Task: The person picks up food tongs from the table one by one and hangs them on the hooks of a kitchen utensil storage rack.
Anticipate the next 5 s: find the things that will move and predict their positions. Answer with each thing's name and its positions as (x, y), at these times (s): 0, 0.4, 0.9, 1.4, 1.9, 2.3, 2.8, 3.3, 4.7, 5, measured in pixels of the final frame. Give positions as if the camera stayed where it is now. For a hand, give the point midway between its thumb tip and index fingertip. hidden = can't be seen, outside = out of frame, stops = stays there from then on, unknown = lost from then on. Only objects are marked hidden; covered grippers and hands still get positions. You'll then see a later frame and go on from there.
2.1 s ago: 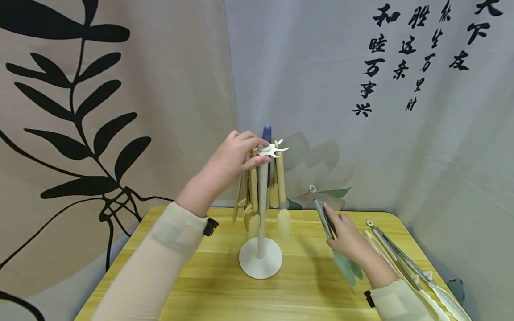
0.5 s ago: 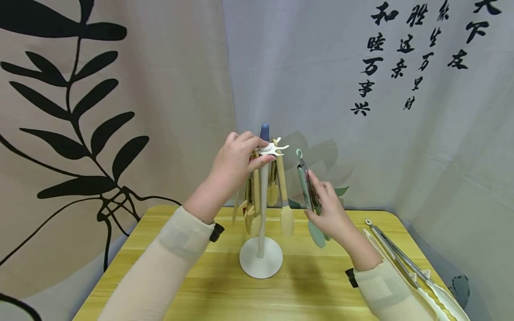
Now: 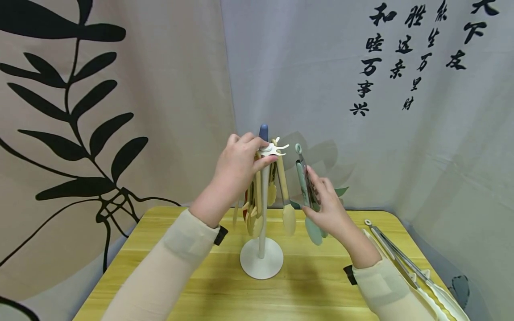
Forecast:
green silicone-tipped tongs: (308, 193) (306, 191) (301, 190) (299, 189) (298, 190) (294, 192) (288, 192) (287, 193) (282, 191) (282, 191)
right hand: (300, 187) (299, 185) (294, 183) (293, 183) (291, 184) (288, 186) (282, 189) (281, 192) (338, 219) (361, 229)

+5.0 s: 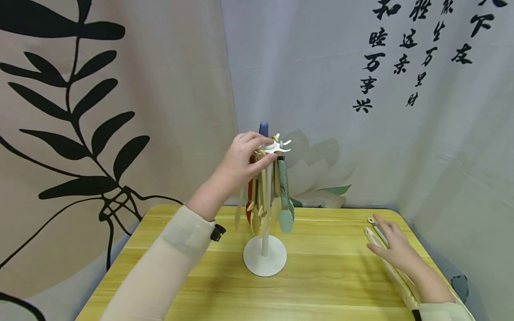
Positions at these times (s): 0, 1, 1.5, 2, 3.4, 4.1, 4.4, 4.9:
cream plastic tongs: (396, 274) (395, 271) (396, 271) (395, 271) (382, 254) (373, 241) (366, 235) (355, 225)
right hand: (364, 227) (377, 256) (377, 261) (385, 266) (374, 244) (363, 232) (358, 228) (349, 223)

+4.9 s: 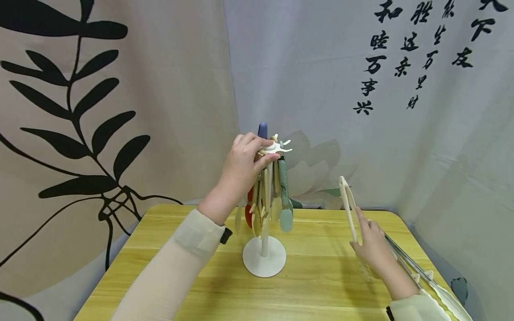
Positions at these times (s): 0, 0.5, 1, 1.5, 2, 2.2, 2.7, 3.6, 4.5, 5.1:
cream plastic tongs: (356, 226) (342, 218) (333, 208) (326, 202) (323, 196) (321, 193) (317, 190) (311, 186) (309, 185) (307, 185)
right hand: (349, 224) (337, 217) (328, 211) (321, 206) (317, 199) (316, 197) (312, 194) (305, 194) stops

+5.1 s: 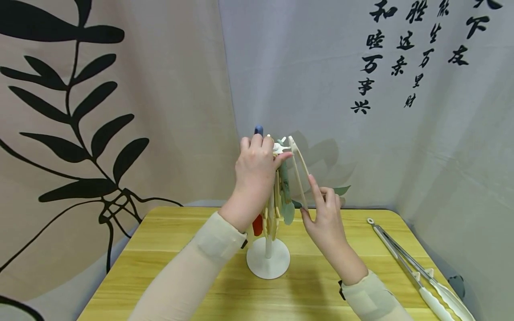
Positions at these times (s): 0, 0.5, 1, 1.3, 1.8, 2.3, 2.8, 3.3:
cream plastic tongs: (305, 185) (302, 185) (301, 185) (299, 185) (297, 186) (293, 185) stops
right hand: (300, 194) (299, 195) (297, 196) (295, 197) (292, 200) (293, 203) (306, 210) (325, 221)

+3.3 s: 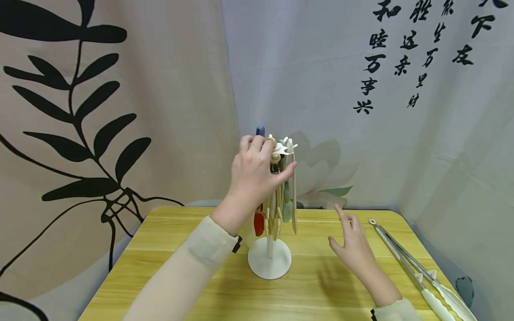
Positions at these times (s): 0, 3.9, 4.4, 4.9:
steel tongs with white tips: (416, 269) hidden hidden (404, 258)

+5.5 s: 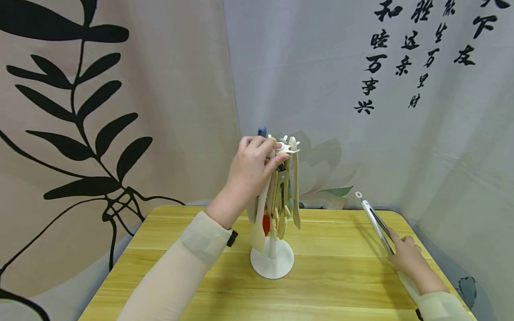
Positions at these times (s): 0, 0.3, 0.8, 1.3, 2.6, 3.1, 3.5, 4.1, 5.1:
steel tongs with white tips: (394, 251) (388, 247) (374, 236) (365, 226) (344, 204) (338, 199) (334, 196) (329, 196) (319, 200)
right hand: (383, 239) (378, 235) (366, 226) (358, 220) (338, 206) (333, 203) (329, 202) (324, 205) (315, 209)

